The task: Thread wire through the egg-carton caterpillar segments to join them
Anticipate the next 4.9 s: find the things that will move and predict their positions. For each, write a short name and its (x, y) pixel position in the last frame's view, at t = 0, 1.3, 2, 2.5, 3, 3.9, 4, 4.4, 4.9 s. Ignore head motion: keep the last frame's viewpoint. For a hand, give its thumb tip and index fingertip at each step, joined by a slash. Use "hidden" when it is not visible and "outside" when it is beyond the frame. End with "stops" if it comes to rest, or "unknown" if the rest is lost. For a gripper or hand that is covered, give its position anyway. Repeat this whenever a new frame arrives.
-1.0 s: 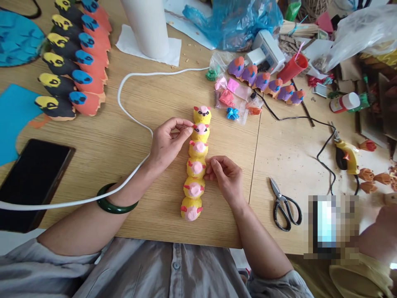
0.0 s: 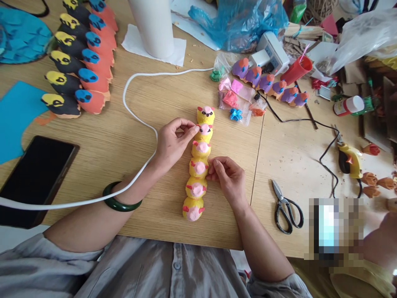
small piece of black modelling clay: hidden hidden (196, 155) (213, 153) (214, 159) (216, 152) (217, 153) (213, 155) (213, 157)
left hand: (198, 127)/(195, 130) (208, 153)/(188, 165) (185, 121)/(216, 133) (215, 158)/(216, 144) (213, 162)/(216, 157) (210, 150)/(209, 149) (209, 147)/(208, 146) (209, 154)/(216, 147) (207, 156)/(217, 150)
right hand: (213, 159)/(210, 166) (217, 159)/(212, 162) (201, 163)/(197, 156) (216, 157)/(211, 156) (214, 163)/(211, 163) (228, 154)/(219, 158) (228, 153)/(218, 157) (218, 159)/(212, 157) (216, 159)/(211, 160)

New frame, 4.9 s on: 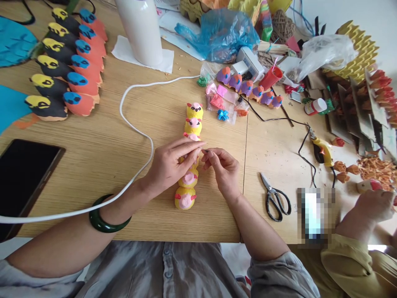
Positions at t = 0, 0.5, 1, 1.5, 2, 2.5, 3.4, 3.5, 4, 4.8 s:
left hand: (199, 149)/(208, 144) (200, 141)/(198, 146) (198, 143)/(204, 143) (201, 151)/(211, 147) (205, 153)/(209, 153) (203, 153)/(212, 151) (202, 150)/(207, 153) stops

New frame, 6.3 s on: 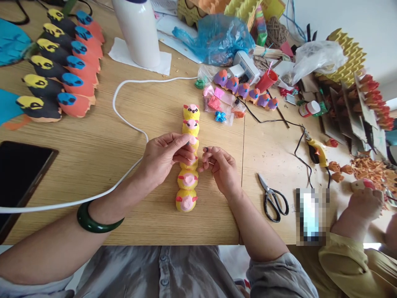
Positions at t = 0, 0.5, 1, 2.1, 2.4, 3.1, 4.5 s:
left hand: (193, 135)/(191, 145) (192, 142)/(199, 143) (202, 151)/(205, 151) (203, 156)/(210, 149) (200, 155)/(207, 154) (199, 153)/(208, 151) (201, 153)/(206, 154)
right hand: (212, 146)/(207, 154) (210, 147)/(201, 154) (204, 154)/(197, 159) (209, 152)/(202, 159) (207, 152)/(201, 164) (205, 155)/(202, 156) (206, 153)/(203, 161)

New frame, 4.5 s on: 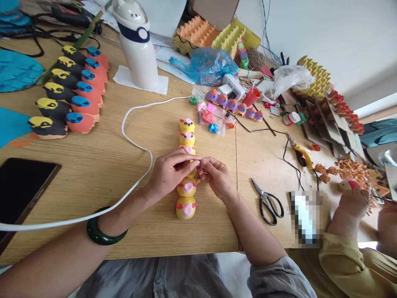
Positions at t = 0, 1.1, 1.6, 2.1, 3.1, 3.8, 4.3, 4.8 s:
small piece of black modelling clay: (200, 161) (200, 162) (203, 159) (203, 158) (209, 157) (201, 160) stops
left hand: (197, 161)/(201, 162) (196, 162)/(202, 161) (194, 158)/(201, 156) (193, 158)/(200, 157) (190, 154)/(195, 153) (198, 164)/(201, 158) (196, 162)/(201, 163) (192, 155)/(198, 154)
right hand: (201, 160)/(199, 168) (200, 161)/(198, 164) (203, 157)/(202, 163) (206, 154)/(199, 162) (209, 152)/(207, 162) (202, 157)/(201, 169) (201, 159)/(200, 169) (202, 157)/(201, 165)

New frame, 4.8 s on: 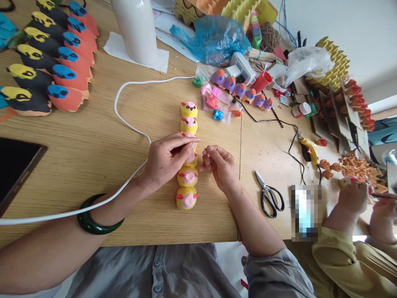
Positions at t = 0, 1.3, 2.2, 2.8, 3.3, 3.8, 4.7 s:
left hand: (195, 142)/(202, 142) (198, 149)/(205, 144) (197, 145)/(203, 144) (197, 147)/(201, 148) (198, 147)/(201, 149) (198, 148)/(202, 149) (200, 150)/(203, 149)

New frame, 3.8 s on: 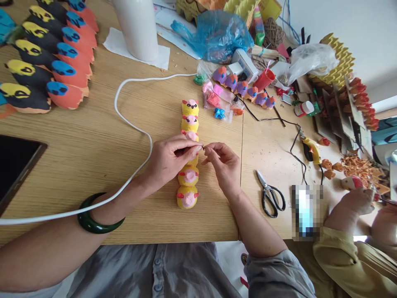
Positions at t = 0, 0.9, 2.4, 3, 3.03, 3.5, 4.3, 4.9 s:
right hand: (205, 146)/(206, 149) (207, 144)/(207, 152) (203, 147)/(204, 153) (204, 147)/(205, 149) (204, 147)/(204, 150) (204, 146)/(203, 153) (202, 147)/(202, 153) (200, 147)/(201, 155)

